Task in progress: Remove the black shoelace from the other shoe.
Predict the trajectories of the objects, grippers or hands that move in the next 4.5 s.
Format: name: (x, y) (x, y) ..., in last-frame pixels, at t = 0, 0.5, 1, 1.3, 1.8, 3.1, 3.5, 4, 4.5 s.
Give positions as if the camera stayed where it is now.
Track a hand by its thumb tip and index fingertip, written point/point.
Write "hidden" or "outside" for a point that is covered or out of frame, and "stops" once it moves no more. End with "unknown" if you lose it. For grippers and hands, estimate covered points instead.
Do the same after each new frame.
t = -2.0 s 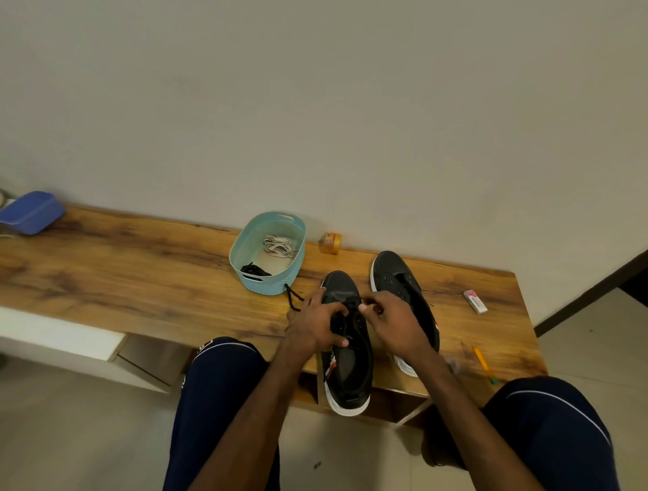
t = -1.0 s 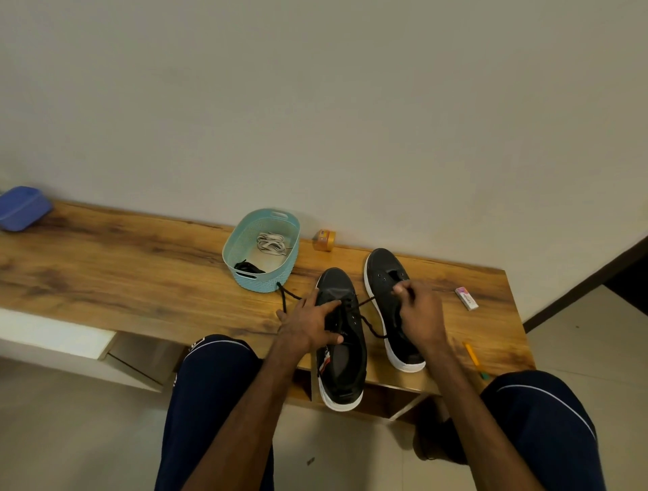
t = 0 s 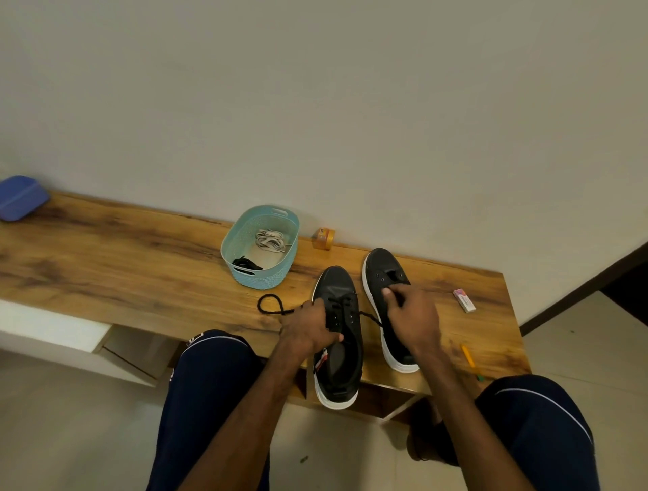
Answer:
black shoelace: (354, 311) (333, 306) (329, 297) (322, 297) (317, 286) (295, 312) (323, 301) (280, 313) (300, 311)
left hand: (342, 337)/(324, 310) (337, 313)/(327, 293) (328, 295)/(327, 298) (320, 304)/(324, 287) (294, 270)/(294, 269) (344, 311)/(348, 299) (309, 287)/(309, 281) (342, 328)/(322, 305) (344, 343)/(316, 315)
right hand: (388, 291)/(385, 287) (340, 321)/(357, 297) (344, 322)/(356, 316) (351, 330)/(360, 317) (354, 327)/(368, 301) (354, 330)/(370, 301) (357, 326)/(370, 300) (348, 312)/(351, 288) (351, 313)/(349, 317)

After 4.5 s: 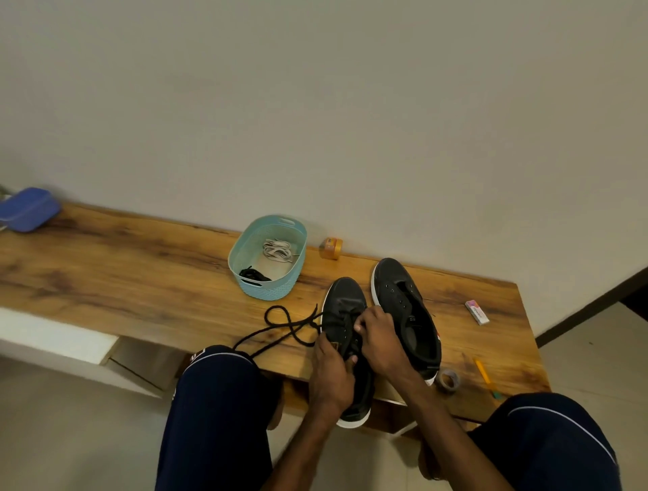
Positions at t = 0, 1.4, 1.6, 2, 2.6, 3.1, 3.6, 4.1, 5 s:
black shoelace: (308, 323) (306, 323) (308, 322) (312, 322) (313, 322) (313, 321) (315, 317) (317, 324) (327, 324)
left hand: (353, 357)/(324, 328) (348, 356)/(321, 322) (348, 352)/(322, 322) (354, 339)/(324, 321) (353, 340)/(325, 321) (365, 351)/(325, 323) (367, 349)/(328, 320) (365, 352)/(329, 322) (371, 356)/(329, 322)
right hand: (360, 325)/(358, 329) (360, 318)/(367, 323) (354, 324)/(353, 325) (384, 332)/(381, 332) (356, 325)/(361, 332) (353, 340)/(354, 330) (367, 329)/(367, 335) (348, 338)/(355, 333) (379, 322)/(375, 326)

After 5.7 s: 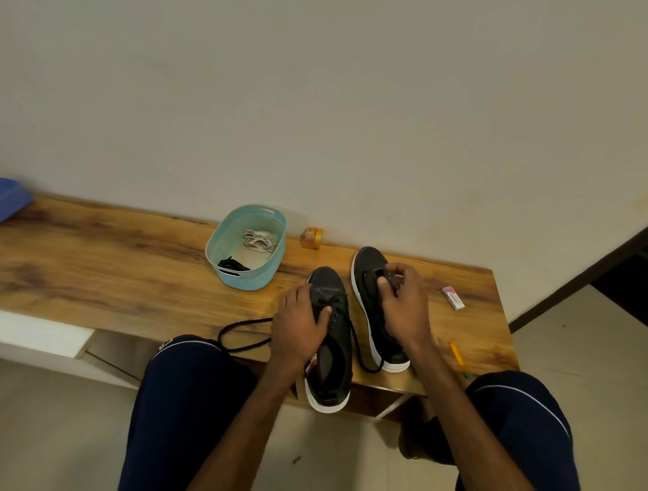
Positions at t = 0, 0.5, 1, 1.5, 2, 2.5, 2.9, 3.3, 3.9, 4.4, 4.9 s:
black sneaker with white sole: (329, 339) (328, 340) (331, 349) stops
black shoelace: (339, 309) (306, 306) (318, 298) (328, 311) (337, 305) (307, 305) (326, 308) (281, 292) (280, 297) (294, 320) (271, 306)
left hand: (327, 304)/(309, 282) (322, 326)/(325, 295) (311, 299)/(308, 300) (332, 301)/(330, 304) (334, 307)/(335, 289) (293, 289)/(295, 292) (324, 310)/(325, 306) (228, 237)/(228, 240) (323, 313)/(323, 306) (304, 307)/(294, 274) (331, 359)/(325, 303)
right hand: (382, 278)/(385, 268) (336, 343)/(342, 315) (337, 350)/(353, 311) (329, 350)/(352, 311) (335, 349)/(358, 310) (330, 338)/(359, 308) (330, 337)/(362, 309) (333, 337)/(363, 312) (332, 336)/(361, 311) (332, 328)/(348, 305) (327, 326)/(328, 311)

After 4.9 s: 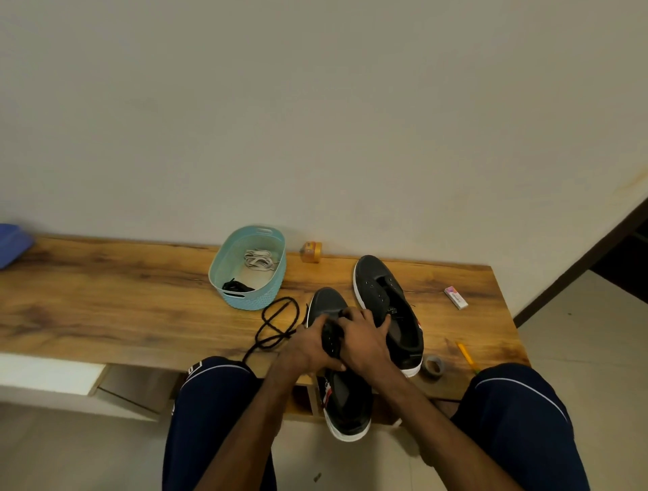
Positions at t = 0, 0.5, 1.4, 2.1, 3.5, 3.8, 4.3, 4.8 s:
black shoelace: (276, 324) (283, 318) (353, 309) (372, 303) (340, 313) (340, 315) (330, 312) (354, 313)
left hand: (341, 371)/(330, 316) (341, 366)/(328, 317) (341, 367)/(329, 315) (340, 367)/(327, 318) (347, 336)/(346, 309) (340, 316)/(332, 314) (324, 302)/(311, 295) (345, 315)/(345, 308)
right hand: (333, 339)/(333, 323) (351, 316)/(359, 322) (357, 311)/(351, 299) (434, 274)/(437, 274) (349, 329)/(348, 313) (337, 330)/(343, 312) (348, 348)/(355, 330) (350, 335)/(359, 312)

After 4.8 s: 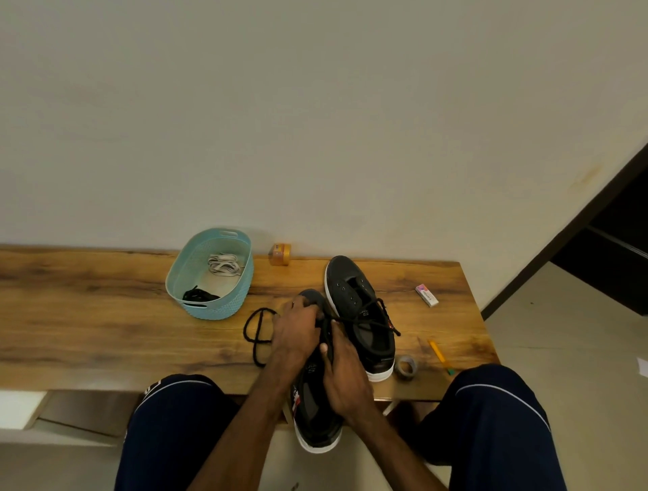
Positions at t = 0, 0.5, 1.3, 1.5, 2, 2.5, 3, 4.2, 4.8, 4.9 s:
black shoelace: (326, 317) (325, 317) (320, 309) (264, 325) (225, 306) (253, 311) (258, 315) (282, 313) (298, 295) (309, 282)
left hand: (317, 320)/(317, 312) (314, 317)/(311, 311) (315, 335)/(318, 324) (304, 312)/(302, 312) (163, 279)/(176, 267) (300, 348)/(284, 323) (305, 340)/(298, 337) (311, 349)/(292, 335) (317, 349)/(289, 334) (317, 350)/(288, 333)
right hand: (321, 341)/(331, 316) (319, 345)/(326, 323) (321, 355)/(328, 324) (324, 353)/(328, 325) (320, 349)/(329, 324) (299, 346)/(297, 320) (299, 335)/(296, 322) (312, 327)/(313, 322) (337, 258)/(337, 258) (361, 247)/(361, 246)

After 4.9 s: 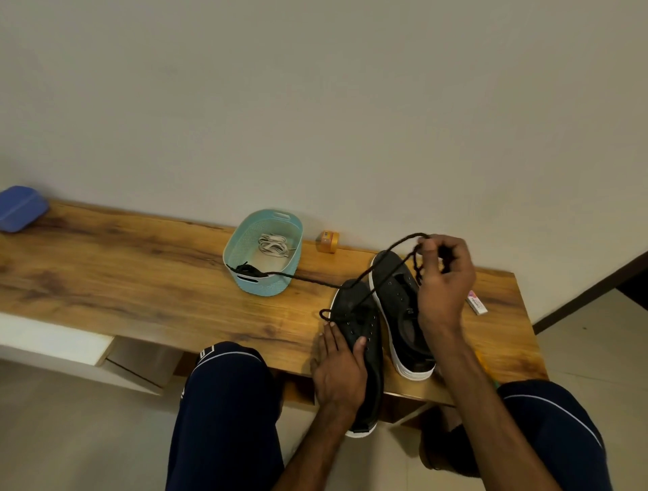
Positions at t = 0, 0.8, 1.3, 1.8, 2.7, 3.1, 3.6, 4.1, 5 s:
black sneaker with white sole: (358, 356) (359, 357) (358, 356) (358, 355) (353, 327) stops
black shoelace: (370, 271) (332, 312) (342, 306) (352, 301) (354, 285) (356, 290) (361, 302) (365, 328) (386, 349)
left hand: (363, 340)/(332, 319) (359, 339)/(333, 322) (359, 338)/(332, 320) (362, 336)/(334, 317) (354, 330)/(338, 316) (354, 322)/(364, 331) (352, 361)/(371, 361) (358, 387)/(372, 381) (371, 400)/(391, 385)
right hand: (424, 244)/(425, 243) (359, 316)/(360, 313) (367, 289)/(372, 293) (413, 263)/(407, 267) (392, 311)/(385, 314) (363, 339)/(359, 338) (393, 358)/(385, 343) (391, 380)/(363, 399) (383, 402)/(367, 438)

